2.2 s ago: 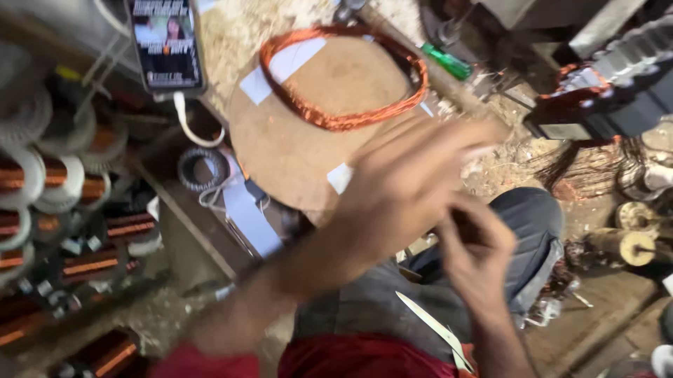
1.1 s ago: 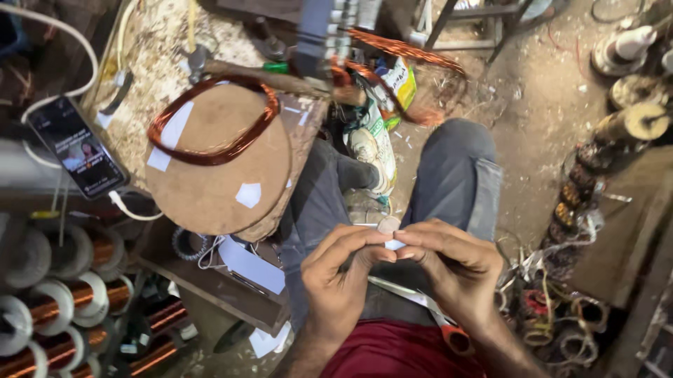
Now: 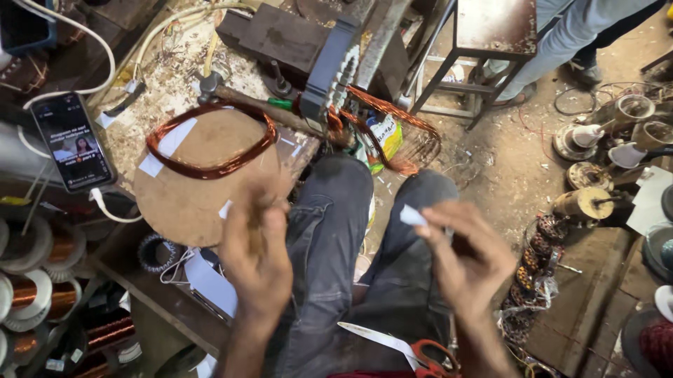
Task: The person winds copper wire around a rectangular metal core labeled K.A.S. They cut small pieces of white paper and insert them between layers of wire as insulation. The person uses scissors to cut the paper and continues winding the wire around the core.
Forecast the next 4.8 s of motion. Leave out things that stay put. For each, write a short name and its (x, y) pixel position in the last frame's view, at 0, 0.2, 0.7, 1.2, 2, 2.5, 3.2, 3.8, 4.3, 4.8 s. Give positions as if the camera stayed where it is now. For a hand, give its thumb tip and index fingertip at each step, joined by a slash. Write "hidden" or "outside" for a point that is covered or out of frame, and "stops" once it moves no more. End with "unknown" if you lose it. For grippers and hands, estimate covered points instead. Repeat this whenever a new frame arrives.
small white paper piece: (412, 215) (386, 124) hidden hidden hidden hidden hidden hidden hidden hidden
small white paper piece: hidden hidden hidden hidden hidden (224, 219) (316, 193) (355, 148) (357, 95) hidden
left hand: (286, 206)/(274, 178) (279, 130)/(253, 79) (303, 86)/(288, 44) (314, 104)/(305, 49) (163, 165)/(162, 152) (199, 210)/(179, 193) (295, 189)/(302, 178) (276, 144)/(276, 131) (306, 110)/(283, 56) (315, 132)/(293, 59)
right hand: (421, 222)/(428, 209) (397, 142)/(407, 127) (373, 104)/(378, 86) (376, 101)/(380, 83) (265, 234)/(253, 216) (267, 224)/(256, 211) (327, 194)/(322, 185) (378, 147)/(371, 140) (361, 111)/(369, 97) (363, 127)/(362, 108)

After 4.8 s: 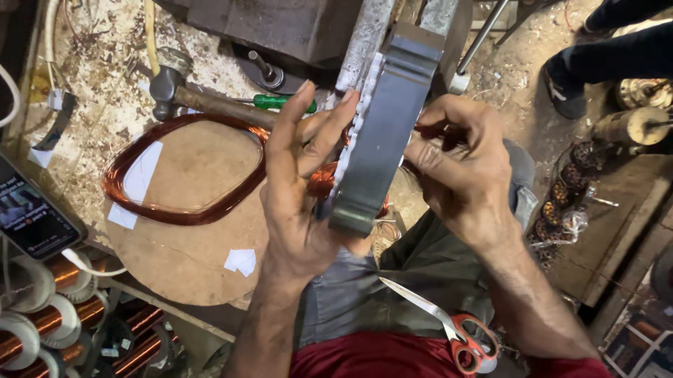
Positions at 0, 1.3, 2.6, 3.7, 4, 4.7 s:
copper wire coil with loose strands: (433, 136) (433, 136) (433, 136) (433, 136) (448, 157) (445, 145)
small white paper piece: hidden (314, 249) (379, 156) hidden hidden hidden
left hand: (368, 254)/(297, 97) (303, 274)/(271, 243) (362, 238)/(268, 154) (355, 195)/(286, 170) (370, 195)/(354, 164) (285, 238)/(264, 203)
right hand: (405, 160)/(405, 141) (341, 246)/(337, 225) (397, 175)/(405, 155) (380, 194)/(378, 170) (409, 203)/(421, 180) (424, 208)/(434, 183)

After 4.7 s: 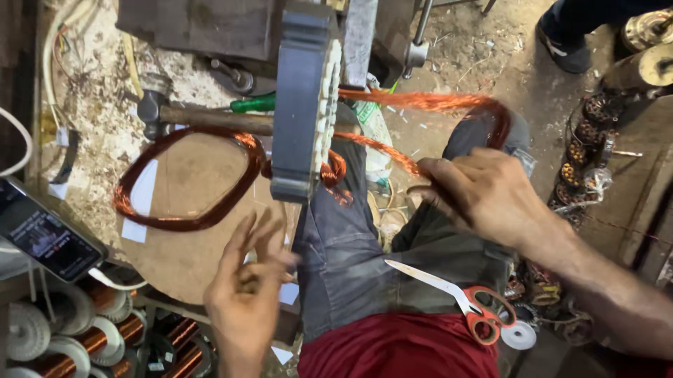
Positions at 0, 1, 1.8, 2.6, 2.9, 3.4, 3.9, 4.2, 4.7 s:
copper wire coil with loose strands: (431, 126) (402, 132) (385, 111) (353, 137) (361, 135) (349, 150) (357, 158) (352, 164) (359, 168)
left hand: (278, 255)/(252, 221) (312, 137)/(243, 168) (266, 162)/(270, 148) (268, 166)/(266, 151) (261, 174)/(263, 163) (264, 155)/(277, 142) (282, 127)/(286, 115) (276, 120)/(287, 114) (284, 108)/(279, 97)
right hand: (419, 198)/(426, 169) (385, 145)/(393, 110) (355, 195)/(321, 159) (350, 187)/(358, 173) (368, 196)/(365, 182) (357, 136)/(360, 104) (347, 129)/(348, 111) (359, 137)/(356, 121) (362, 133)/(361, 121)

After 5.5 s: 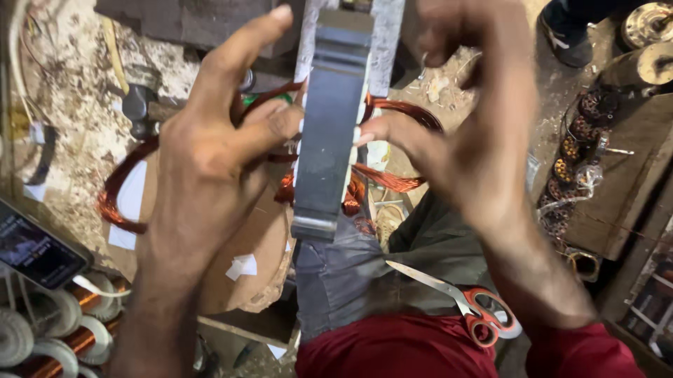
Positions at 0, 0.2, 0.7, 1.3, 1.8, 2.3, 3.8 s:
copper wire coil with loose strands: (391, 142) (385, 139) (387, 154) (410, 130) (377, 107) (370, 127) (354, 127)
left hand: (292, 105)/(328, 106) (287, 106)/(309, 105) (320, 165)/(317, 147) (338, 174)/(338, 158) (298, 143)/(313, 148) (290, 169)/(293, 141) (281, 151)/(282, 144)
right hand: (369, 141)/(440, 45) (382, 197)/(405, 144) (407, 254)/(419, 226) (409, 169)/(416, 106) (351, 145)/(376, 101) (377, 146)/(379, 142) (369, 136)/(357, 143)

